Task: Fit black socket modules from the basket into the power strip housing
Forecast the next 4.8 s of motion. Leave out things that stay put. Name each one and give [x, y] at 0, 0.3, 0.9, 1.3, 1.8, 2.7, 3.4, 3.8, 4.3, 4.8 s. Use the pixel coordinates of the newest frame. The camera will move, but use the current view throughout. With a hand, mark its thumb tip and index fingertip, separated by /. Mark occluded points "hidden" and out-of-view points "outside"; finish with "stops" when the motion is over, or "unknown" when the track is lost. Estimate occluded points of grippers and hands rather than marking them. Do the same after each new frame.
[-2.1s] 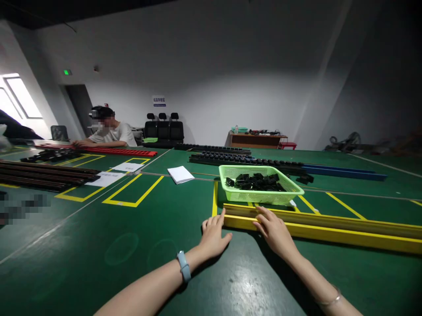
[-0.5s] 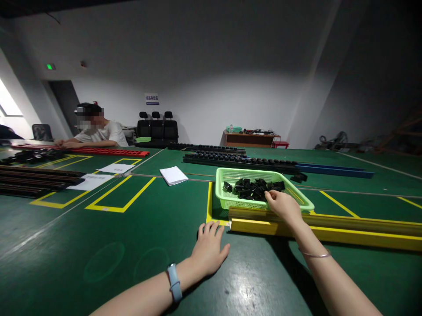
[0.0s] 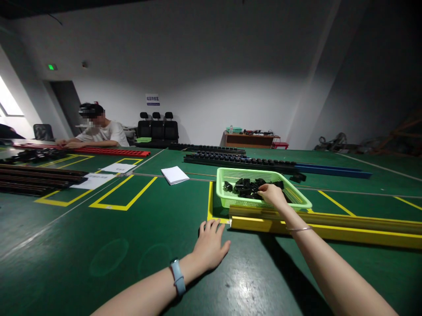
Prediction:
yellow power strip housing: [324, 226] [324, 226] [324, 226] [330, 227] [331, 234] [332, 239] [328, 238] stops
black IEC socket module: [260, 190] [259, 196] [226, 222] [221, 220] [223, 221] [225, 224] [224, 225] [223, 224] [224, 225] [233, 224]
left hand: [230, 242]/[227, 226] [228, 237]/[228, 222] [229, 232]/[224, 215] [227, 229]/[217, 214] [226, 231]/[220, 213] [228, 234]/[224, 211] [227, 239]/[225, 216] [224, 239]/[224, 216] [225, 240]/[225, 213] [228, 248]/[227, 213]
right hand: [259, 192]/[258, 191] [258, 193]/[258, 189] [238, 238]/[233, 225] [247, 223]/[249, 208] [245, 233]/[249, 213] [242, 239]/[246, 215] stops

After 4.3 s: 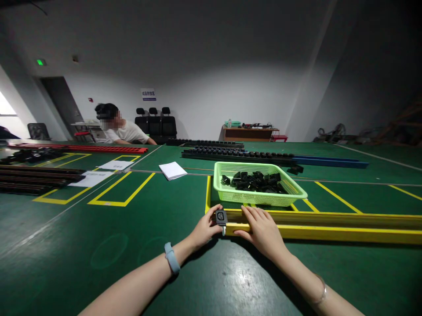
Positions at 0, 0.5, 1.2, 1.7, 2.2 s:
black IEC socket module: [221, 217] [230, 216] [237, 217] hidden hidden
left hand: [222, 231]/[222, 206] [225, 238]/[224, 205] [225, 229]/[226, 213] [226, 231]/[227, 215] [225, 231]/[227, 220]
right hand: [236, 231]/[242, 207] [236, 231]/[242, 207] [237, 230]/[240, 214] [237, 230]/[236, 213] [236, 230]/[241, 218]

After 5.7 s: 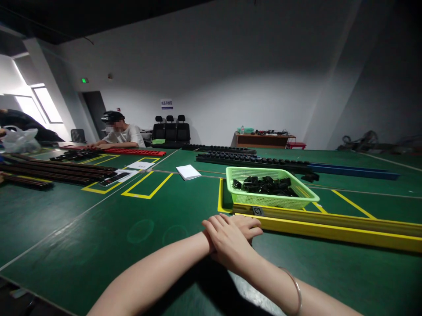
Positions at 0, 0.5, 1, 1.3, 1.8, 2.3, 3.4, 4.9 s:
yellow power strip housing: [326, 226] [318, 222] [320, 217] [324, 217] [328, 216] [333, 217] [327, 218] [325, 218]
black three-pin socket module: hidden hidden [248, 185] [249, 183] [241, 212] [230, 203] [230, 207] [239, 208]
left hand: [229, 237]/[229, 220] [239, 217]/[243, 213] [236, 223]/[242, 214] [236, 226]/[242, 214] [240, 223]/[236, 200] [233, 209]/[227, 198] [233, 211]/[227, 202] [236, 213]/[233, 211]

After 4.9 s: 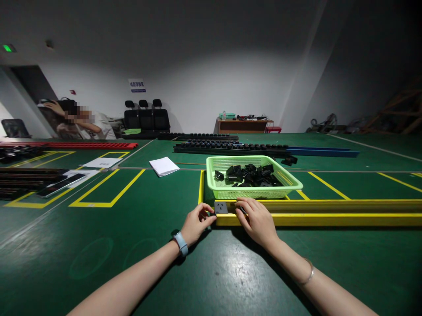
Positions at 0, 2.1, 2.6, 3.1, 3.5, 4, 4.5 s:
black three-pin socket module: [221, 208] [232, 206] stops
black IEC socket module: hidden hidden [253, 168] [230, 210] [223, 217] [209, 205] [210, 207]
left hand: [217, 217]/[213, 214] [218, 229]/[221, 220] [218, 228]/[221, 219] [217, 219]/[215, 204] [225, 233]/[223, 211] [213, 212]/[207, 200] [213, 217]/[207, 199]

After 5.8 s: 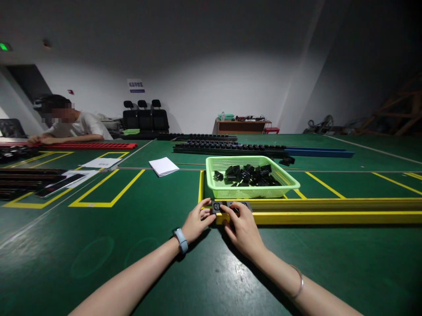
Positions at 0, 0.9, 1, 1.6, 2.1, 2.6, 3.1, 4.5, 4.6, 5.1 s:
yellow power strip housing: [316, 212] [316, 211] [316, 212] [329, 216] [312, 213] [293, 209] [293, 208] [299, 208] stops
black IEC socket module: [246, 205] [246, 205] [246, 205] [232, 204] [222, 203] [221, 203] [227, 203] [233, 202] stops
black IEC socket module: [216, 206] [221, 206] [221, 206] [221, 207] [199, 203] stops
left hand: [216, 216]/[213, 200] [217, 219]/[216, 212] [218, 219]/[216, 215] [220, 220]/[220, 225] [197, 215]/[194, 220] [196, 218]/[195, 221] [197, 222]/[195, 222] [198, 221]/[198, 220] [198, 220]/[198, 219] [196, 215]/[198, 219]

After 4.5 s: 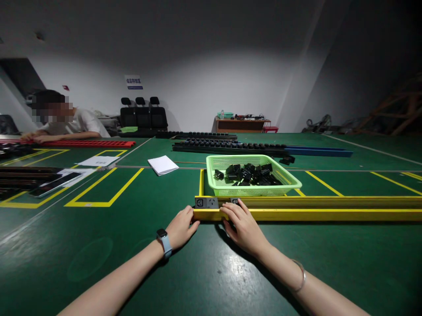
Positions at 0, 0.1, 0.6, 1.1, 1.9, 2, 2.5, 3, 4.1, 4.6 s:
right hand: [229, 221]/[220, 210] [229, 220]/[220, 209] [229, 217]/[221, 206] [228, 219]/[224, 205] [228, 206]/[235, 185] [228, 206]/[235, 185] [239, 200]/[253, 184] [239, 197]/[252, 183] [222, 220]/[216, 205] [219, 227]/[212, 209]

